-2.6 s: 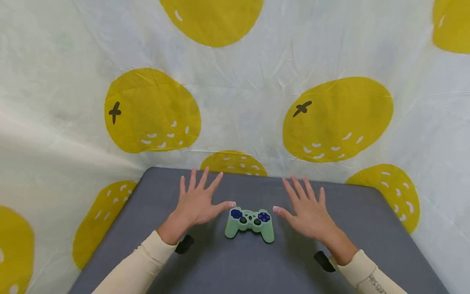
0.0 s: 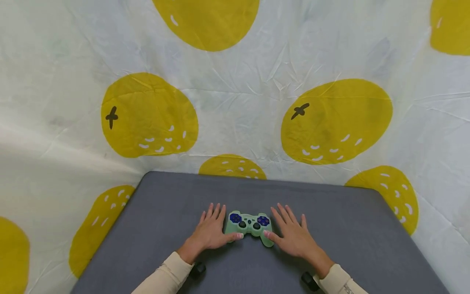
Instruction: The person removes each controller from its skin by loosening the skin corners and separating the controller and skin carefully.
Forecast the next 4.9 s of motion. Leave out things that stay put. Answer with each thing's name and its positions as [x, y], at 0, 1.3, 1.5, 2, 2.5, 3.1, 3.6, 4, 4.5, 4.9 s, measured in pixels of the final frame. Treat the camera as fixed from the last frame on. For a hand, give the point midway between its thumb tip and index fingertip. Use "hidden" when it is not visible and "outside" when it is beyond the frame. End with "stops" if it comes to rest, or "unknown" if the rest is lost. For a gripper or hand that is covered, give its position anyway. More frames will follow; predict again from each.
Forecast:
blue game controller: [250, 222] [249, 223] [249, 223] [248, 218] [250, 213] [253, 210] [253, 204] [254, 200] stops
green silicone controller skin: [250, 225] [249, 226] [249, 226] [248, 221] [250, 216] [252, 213] [253, 207] [254, 203] [255, 200] [254, 199]
left hand: [237, 220] [238, 220] [238, 220] [238, 215] [239, 210] [240, 206] [241, 201] [242, 196] stops
right hand: [273, 221] [268, 226] [269, 226] [268, 222] [270, 217] [272, 212] [274, 206] [275, 201] [277, 198] [278, 197]

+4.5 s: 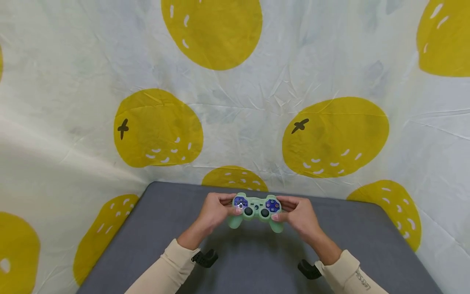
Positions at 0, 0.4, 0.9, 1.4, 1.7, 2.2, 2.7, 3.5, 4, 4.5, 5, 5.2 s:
green silicone controller skin: [256, 209] [256, 208] [257, 206] [258, 201] [258, 199] [258, 203] [256, 208] stops

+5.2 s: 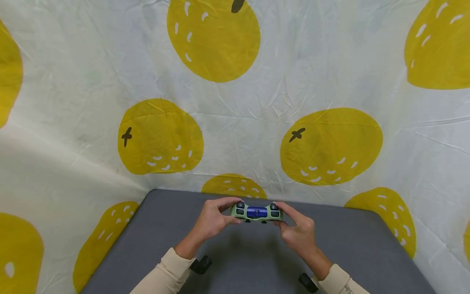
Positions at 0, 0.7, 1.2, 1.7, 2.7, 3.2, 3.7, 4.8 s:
green silicone controller skin: [256, 215] [256, 213] [255, 211] [255, 209] stops
right hand: [280, 213] [280, 213] [276, 216] [275, 219] [273, 222] [274, 219] stops

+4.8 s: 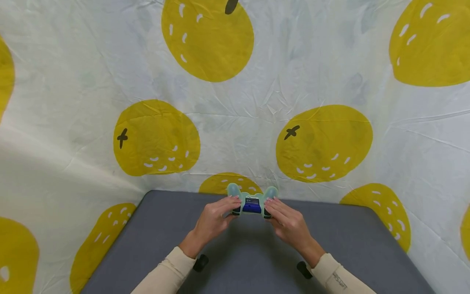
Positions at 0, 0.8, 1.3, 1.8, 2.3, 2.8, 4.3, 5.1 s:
blue game controller: [252, 206] [250, 206] [250, 208] [250, 210] [250, 214] [249, 218] stops
green silicone controller skin: [252, 202] [250, 201] [250, 203] [250, 206] [250, 209] [249, 214] stops
left hand: [243, 213] [243, 212] [244, 215] [244, 217] [245, 220] stops
right hand: [269, 214] [268, 214] [268, 217] [267, 220] [268, 221] [267, 224] [260, 220] [260, 217]

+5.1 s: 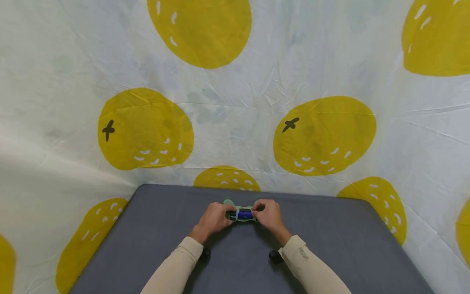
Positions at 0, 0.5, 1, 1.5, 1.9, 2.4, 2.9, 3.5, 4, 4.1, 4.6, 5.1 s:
right hand: [257, 213] [254, 214] [257, 215] [258, 216] [260, 212] [262, 210] [265, 214] [274, 216] [268, 215] [266, 216] [262, 218] [262, 218]

